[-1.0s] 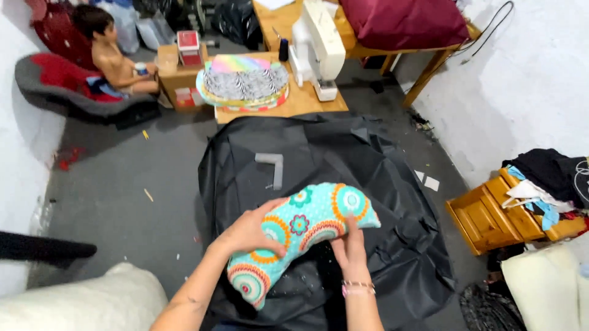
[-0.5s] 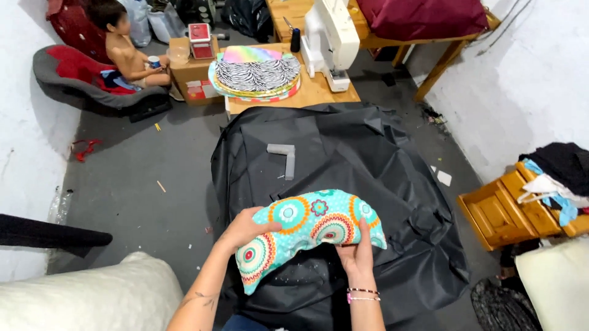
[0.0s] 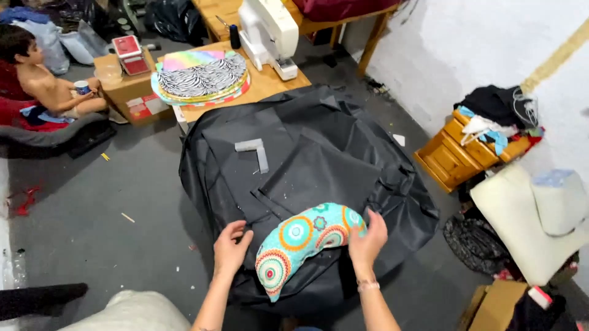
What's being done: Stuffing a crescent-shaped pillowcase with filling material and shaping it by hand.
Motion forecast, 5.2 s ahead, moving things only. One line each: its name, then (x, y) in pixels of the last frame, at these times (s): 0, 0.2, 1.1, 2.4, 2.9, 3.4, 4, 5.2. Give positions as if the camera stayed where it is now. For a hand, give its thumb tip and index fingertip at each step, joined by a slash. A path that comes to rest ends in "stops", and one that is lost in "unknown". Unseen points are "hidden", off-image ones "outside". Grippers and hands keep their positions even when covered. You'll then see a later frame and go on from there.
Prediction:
turquoise patterned crescent pillow: (306, 234) (303, 234) (323, 231) (514, 129) (505, 86) (503, 69) (461, 49) (447, 47)
left hand: (250, 233)/(246, 224) (254, 252)/(252, 243) (278, 253)/(272, 253) (549, 147)/(561, 135) (547, 89)/(547, 88) (503, 68)/(503, 67) (467, 43)/(459, 44) (449, 35)/(442, 39)
right hand: (358, 227)/(370, 210) (307, 222)/(312, 202) (365, 227)/(363, 228) (557, 155)/(550, 160) (544, 105)/(547, 112) (534, 45)/(533, 37) (472, 33)/(468, 33) (447, 32)/(449, 26)

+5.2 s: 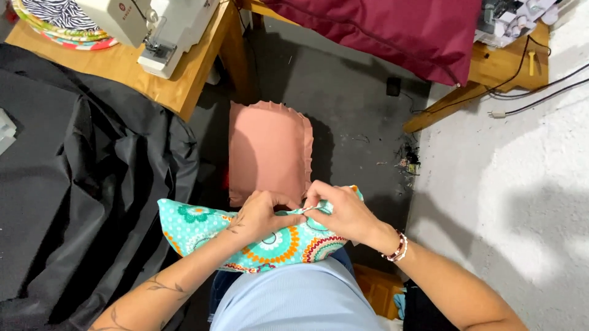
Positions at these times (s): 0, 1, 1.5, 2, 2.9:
turquoise patterned crescent pillow: (262, 239) (247, 241) (254, 223) (270, 223) (287, 157)
left hand: (306, 221)/(301, 213) (292, 219)/(289, 220) (267, 219)/(252, 190) (235, 214)/(230, 210) (246, 157)/(232, 160)
right hand: (309, 213)/(313, 208) (290, 216)/(290, 214) (300, 203)/(299, 206) (314, 199)/(314, 203) (327, 130)/(319, 130)

